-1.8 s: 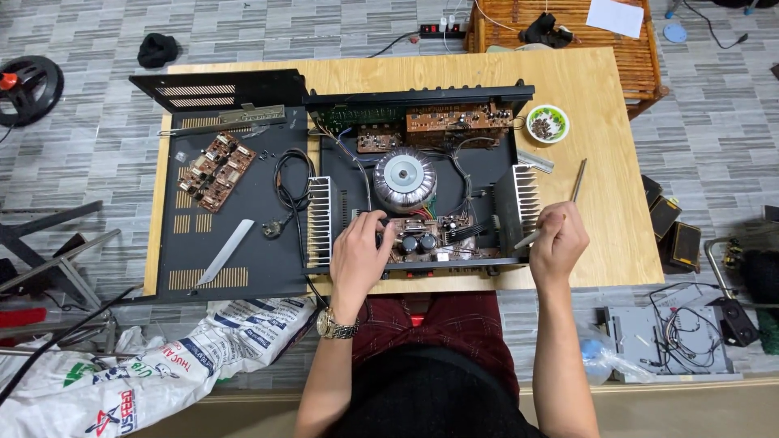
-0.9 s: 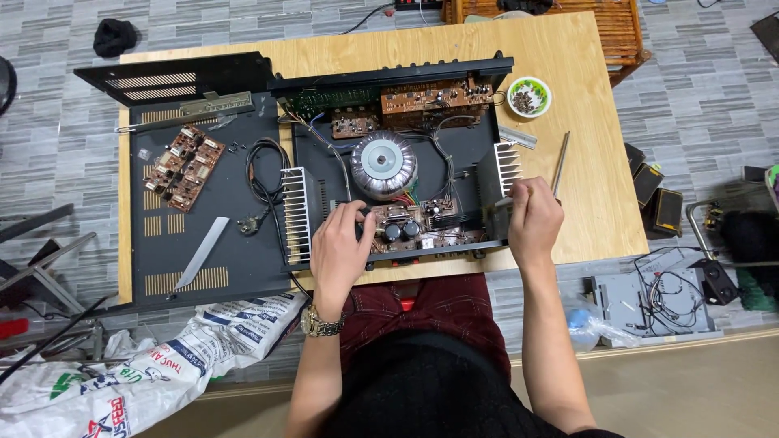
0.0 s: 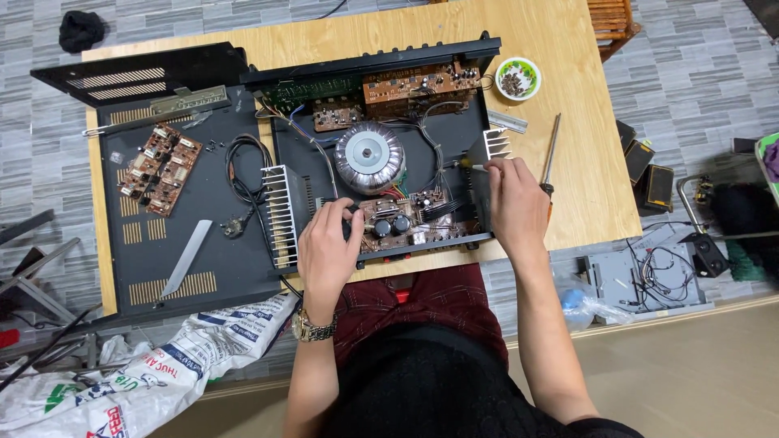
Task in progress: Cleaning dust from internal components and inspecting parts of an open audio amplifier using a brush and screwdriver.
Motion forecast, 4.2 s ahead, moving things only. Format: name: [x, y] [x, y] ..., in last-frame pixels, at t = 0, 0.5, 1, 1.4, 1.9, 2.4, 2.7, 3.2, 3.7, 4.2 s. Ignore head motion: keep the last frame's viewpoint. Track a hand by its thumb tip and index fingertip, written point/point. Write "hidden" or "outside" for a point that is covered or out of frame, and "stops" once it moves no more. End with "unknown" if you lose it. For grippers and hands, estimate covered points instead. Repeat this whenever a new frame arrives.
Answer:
white-handled brush with yellow bristles: [486, 169] [487, 165] [489, 169] [493, 182] [492, 205] [478, 161] [482, 165] [491, 207] [427, 233] [380, 255]
left hand: [359, 212]/[353, 207] [359, 213]/[353, 207] [359, 212]/[353, 207] [359, 213]/[353, 207] [358, 211]/[351, 205] [359, 210]/[352, 207] [360, 211]/[353, 207] [359, 212]/[353, 208] [380, 233]/[364, 214] [366, 258]/[371, 245]
right hand: [492, 167]/[487, 167] [491, 174]/[485, 160] [494, 170]/[489, 163] [490, 171]/[493, 184] [499, 176]/[497, 196] [488, 169]/[484, 170] [494, 168]/[489, 169] [512, 184]/[508, 203] [467, 233]/[458, 233] [412, 257]/[402, 231]

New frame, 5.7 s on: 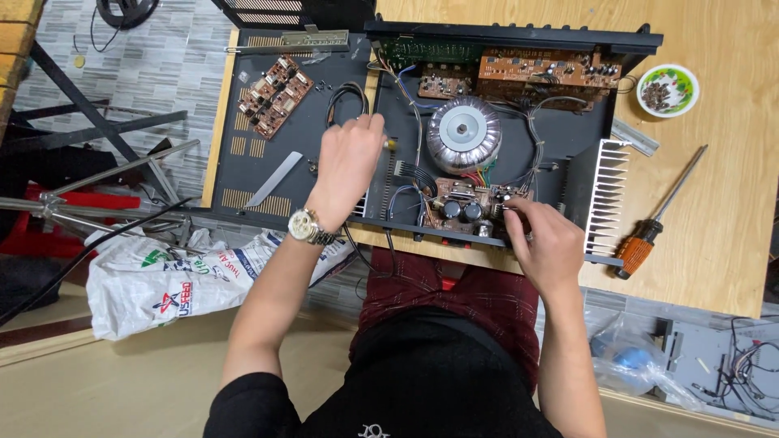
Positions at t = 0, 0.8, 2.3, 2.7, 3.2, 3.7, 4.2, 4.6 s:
white-handled brush with yellow bristles: [382, 144] hidden [383, 176] [375, 198] [378, 198] [385, 133] [368, 200] hidden
left hand: [382, 141]/[375, 137] [379, 133]/[383, 132] [375, 164]/[373, 161] [372, 189]/[367, 186] [372, 184]/[371, 175] [374, 123]/[378, 113] [355, 188]/[356, 175] [358, 191]/[362, 181]

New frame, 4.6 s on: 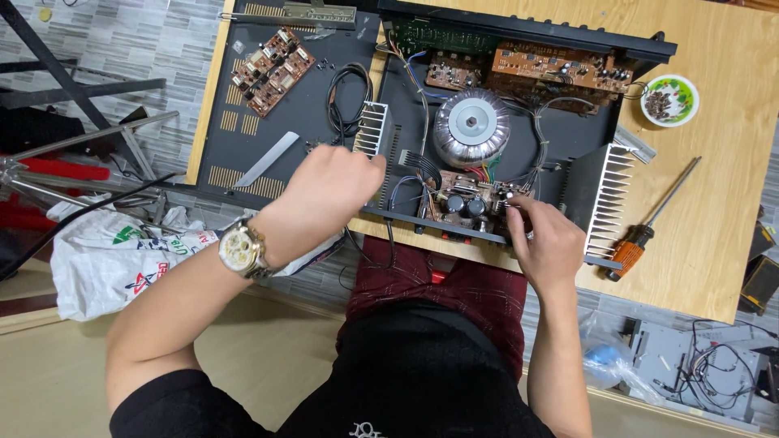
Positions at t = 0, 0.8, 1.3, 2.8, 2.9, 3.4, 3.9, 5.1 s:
white-handled brush with yellow bristles: hidden hidden [294, 138] [396, 109] [393, 106] [388, 110] [373, 102] [363, 190]
left hand: [364, 179]/[368, 168] [340, 96]/[350, 88] [292, 142]/[280, 134] [400, 91]/[396, 113] [395, 84]/[388, 112] [392, 88]/[383, 118] [370, 79]/[372, 113] [367, 164]/[354, 195]

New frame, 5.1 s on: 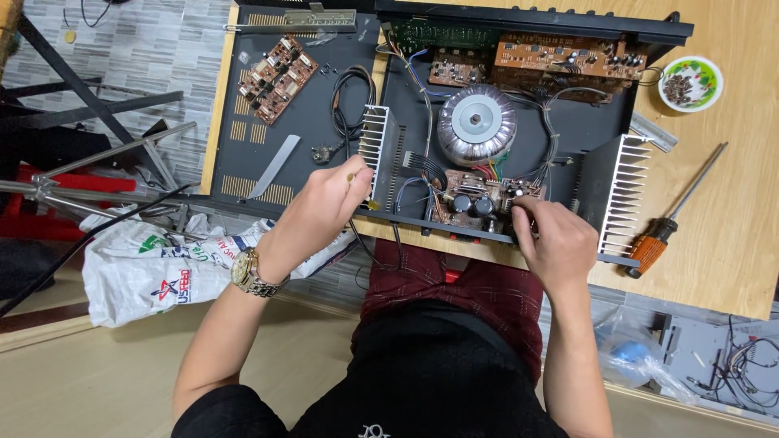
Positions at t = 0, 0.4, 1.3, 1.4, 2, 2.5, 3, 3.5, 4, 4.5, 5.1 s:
white-handled brush with yellow bristles: [363, 195] [343, 163] [345, 170] [346, 171] [338, 169] [338, 174] [348, 104] [316, 175] [327, 137] [343, 119] [355, 201]
left hand: [364, 169]/[354, 200] [331, 150]/[338, 179] [322, 193]/[342, 176] [323, 195]/[341, 181] [326, 171]/[320, 183] [336, 167]/[320, 181] [348, 96]/[331, 109] [311, 169]/[287, 190] [339, 146]/[326, 148] [337, 113]/[321, 136] [348, 198]/[326, 212]

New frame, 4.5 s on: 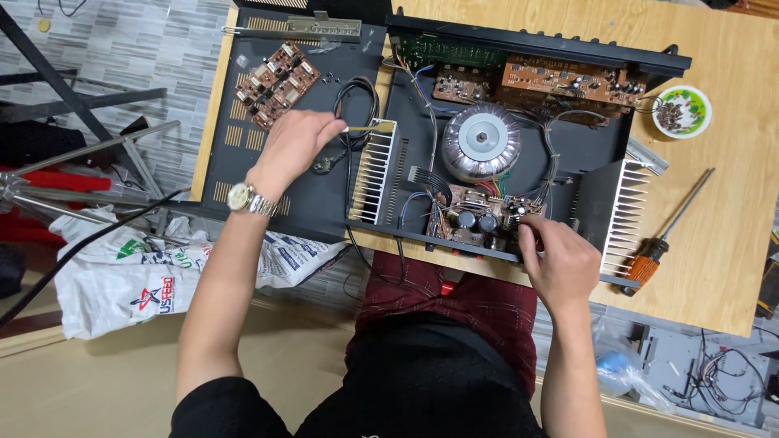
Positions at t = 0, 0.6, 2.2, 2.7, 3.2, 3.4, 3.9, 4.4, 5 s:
white-handled brush with yellow bristles: [349, 129] [362, 214] [576, 260] [567, 258] [568, 256] [571, 261] [537, 210] [520, 201] [494, 207]
black ribbon cable with white connector: [416, 174] [416, 174] [416, 174] [416, 174] [416, 174] [416, 174] [416, 174] [429, 180] [439, 181]
left hand: [344, 123]/[325, 145] [356, 211]/[331, 224] [539, 365]/[550, 414] unknown
right hand: [522, 225]/[521, 221] [523, 226]/[522, 223] [528, 225]/[525, 224] [525, 226]/[524, 224] [524, 226]/[524, 223] [528, 226]/[527, 225] [538, 227]/[538, 235] [531, 227]/[537, 238] [520, 226]/[531, 238]

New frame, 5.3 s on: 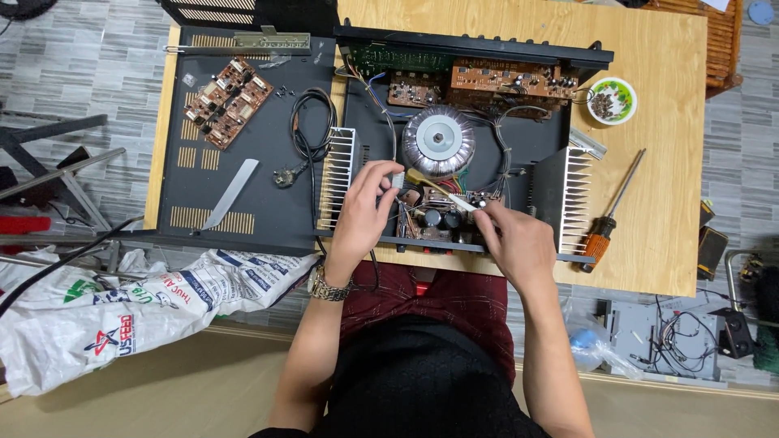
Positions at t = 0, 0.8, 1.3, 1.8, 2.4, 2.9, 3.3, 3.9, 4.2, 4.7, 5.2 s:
white-handled brush with yellow bristles: [453, 198] [465, 205] [506, 188] [465, 141] [426, 122] [434, 117] [429, 119] [425, 127] [424, 128] [429, 121] [423, 128]
right hand: [477, 215]/[487, 222] [489, 217]/[496, 222] [497, 211]/[495, 185] [502, 113]/[479, 133] [429, 82]/[423, 111] [441, 74]/[434, 106] [443, 76]/[428, 106] [436, 81]/[424, 110] [428, 87]/[420, 119] [439, 78]/[431, 109] [428, 89]/[418, 121]

